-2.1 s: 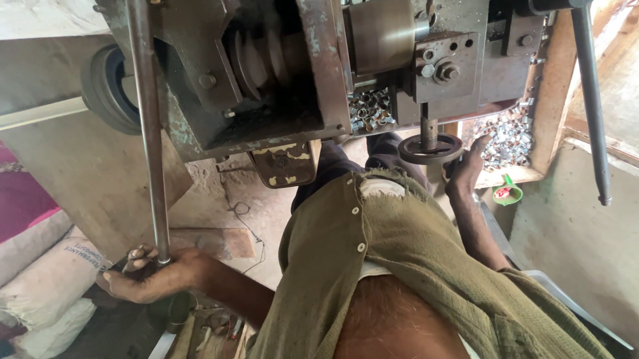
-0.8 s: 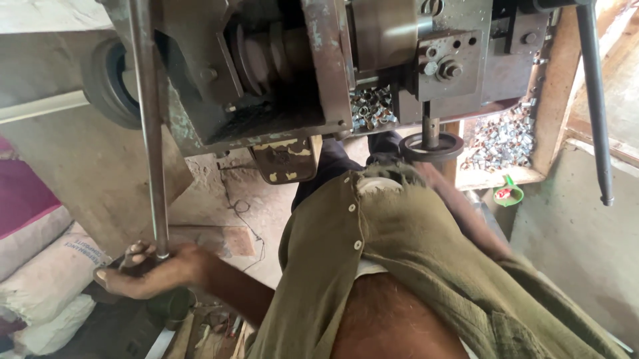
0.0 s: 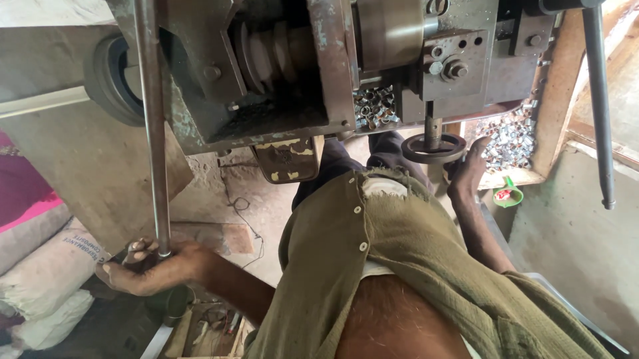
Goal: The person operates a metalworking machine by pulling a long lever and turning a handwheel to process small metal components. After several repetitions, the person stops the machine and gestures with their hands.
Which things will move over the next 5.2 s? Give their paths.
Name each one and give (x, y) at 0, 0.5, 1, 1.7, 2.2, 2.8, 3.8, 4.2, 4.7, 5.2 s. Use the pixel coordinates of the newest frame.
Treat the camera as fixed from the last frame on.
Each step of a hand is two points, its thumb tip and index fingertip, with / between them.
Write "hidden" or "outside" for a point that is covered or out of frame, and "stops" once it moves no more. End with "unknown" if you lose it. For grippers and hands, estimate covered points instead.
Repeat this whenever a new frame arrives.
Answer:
left hand: (110, 272)/(102, 255) (115, 275)/(103, 257) (145, 243)/(113, 269) (156, 241)/(110, 274) (140, 254)/(108, 275) (164, 234)/(115, 273) (146, 241)/(111, 270) (156, 240)/(106, 273) (143, 243)/(108, 270) (146, 240)/(112, 269)
right hand: (490, 140)/(455, 156) (467, 143)/(444, 153) (438, 178)/(426, 172) (456, 159)/(446, 147) (484, 143)/(449, 150) (441, 151)/(429, 165) (444, 154)/(425, 147) (420, 153)/(421, 152) (493, 139)/(454, 147) (405, 157)/(403, 158)

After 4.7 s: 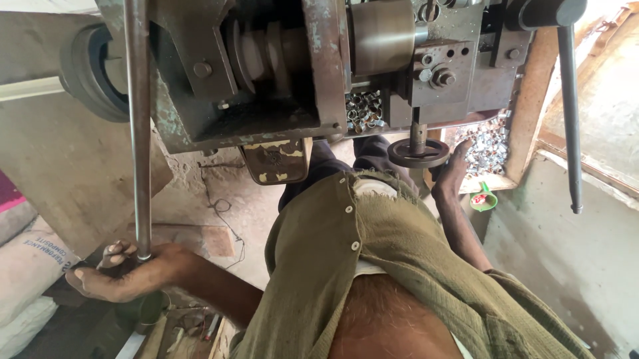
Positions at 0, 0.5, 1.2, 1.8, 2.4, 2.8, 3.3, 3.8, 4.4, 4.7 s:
left hand: (119, 243)/(80, 271) (123, 240)/(84, 270) (140, 243)/(99, 279) (119, 244)/(83, 270) (115, 247)/(86, 270) (114, 257)/(86, 266) (144, 247)/(103, 275) (112, 234)/(76, 276) (112, 259)/(87, 270) (115, 257)/(86, 272)
right hand: (472, 143)/(436, 150) (390, 159)/(387, 161) (405, 155)/(401, 153) (402, 167)/(404, 156) (472, 142)/(437, 154) (397, 152)/(398, 154) (412, 157)/(401, 153) (407, 158)/(413, 145) (470, 146)/(434, 155) (471, 145)/(437, 167)

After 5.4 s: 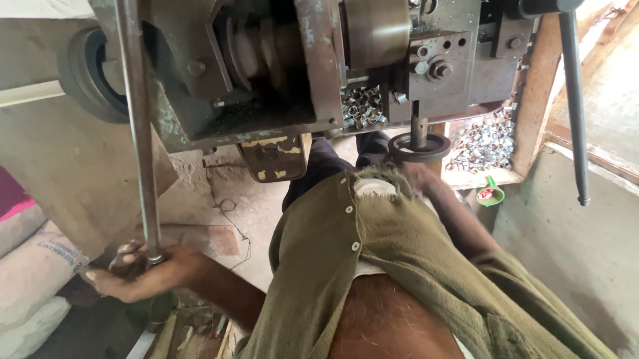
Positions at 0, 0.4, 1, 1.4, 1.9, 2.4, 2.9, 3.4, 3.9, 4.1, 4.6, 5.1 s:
left hand: (143, 243)/(100, 277) (117, 262)/(88, 274) (101, 283)/(86, 266) (95, 277)/(84, 263) (122, 248)/(93, 271) (145, 244)/(99, 276) (124, 254)/(92, 272) (111, 282)/(95, 266) (134, 237)/(99, 271) (120, 263)/(96, 266) (132, 245)/(99, 271) (121, 264)/(88, 269)
right hand: (396, 162)/(388, 153) (398, 169)/(396, 158) (466, 147)/(435, 151) (476, 142)/(442, 155) (399, 154)/(404, 150) (392, 157)/(397, 156) (427, 161)/(419, 156) (469, 145)/(437, 147) (469, 143)/(438, 156) (398, 161)/(402, 153) (400, 173)/(396, 153) (426, 165)/(421, 154)

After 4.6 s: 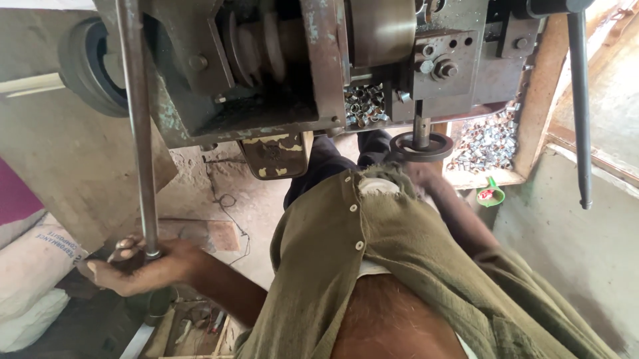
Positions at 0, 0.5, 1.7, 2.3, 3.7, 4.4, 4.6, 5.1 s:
left hand: (130, 239)/(96, 265) (119, 259)/(85, 264) (129, 238)/(91, 267) (145, 235)/(102, 265) (99, 273)/(85, 260) (137, 239)/(97, 263) (142, 237)/(106, 266) (127, 239)/(91, 266)
right hand: (401, 170)/(397, 150) (427, 163)/(422, 151) (447, 150)/(423, 151) (405, 158)/(401, 150) (482, 141)/(442, 145) (431, 167)/(419, 167) (405, 154)/(400, 153) (431, 158)/(423, 153)

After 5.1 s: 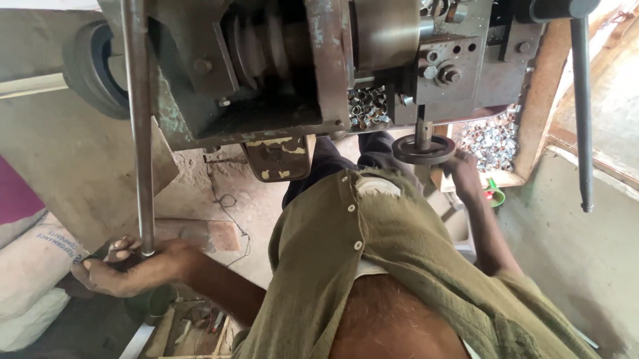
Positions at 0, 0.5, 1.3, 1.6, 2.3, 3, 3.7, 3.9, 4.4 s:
long steel lever: (142, 126) (141, 125) (144, 125) (145, 123) (143, 122) (145, 121) (147, 121) (146, 119) (153, 117)
left hand: (126, 238)/(90, 264) (100, 264)/(78, 257) (132, 236)/(91, 262) (125, 238)/(96, 259) (130, 234)/(93, 262) (115, 242)/(88, 256) (127, 233)/(93, 253) (128, 233)/(95, 253) (145, 234)/(106, 260)
right hand: (430, 160)/(422, 154) (468, 144)/(437, 144) (413, 154)/(402, 161) (438, 163)/(429, 162) (421, 166)/(417, 160) (478, 141)/(443, 151) (394, 155)/(398, 149) (429, 149)/(425, 149) (410, 149)/(402, 147)

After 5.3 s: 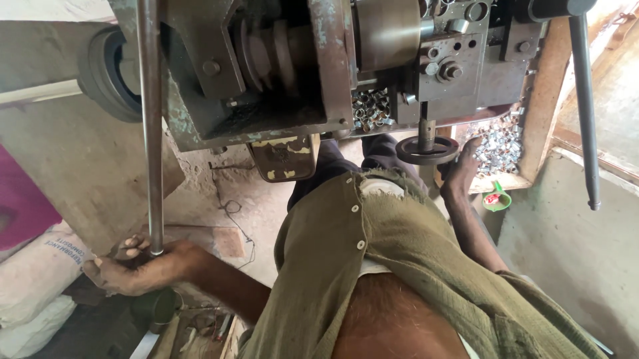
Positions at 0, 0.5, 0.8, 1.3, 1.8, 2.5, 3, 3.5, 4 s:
left hand: (142, 238)/(105, 262) (130, 241)/(100, 259) (132, 236)/(102, 254) (152, 240)/(113, 263) (137, 237)/(101, 263) (136, 232)/(98, 260) (142, 236)/(102, 259) (150, 239)/(118, 265) (132, 242)/(99, 260)
right hand: (481, 143)/(447, 154) (440, 149)/(426, 160) (428, 152)/(424, 154) (412, 154)/(408, 153) (408, 163)/(406, 154) (481, 143)/(443, 149) (399, 159)/(402, 152) (414, 154)/(407, 151) (425, 158)/(422, 154)

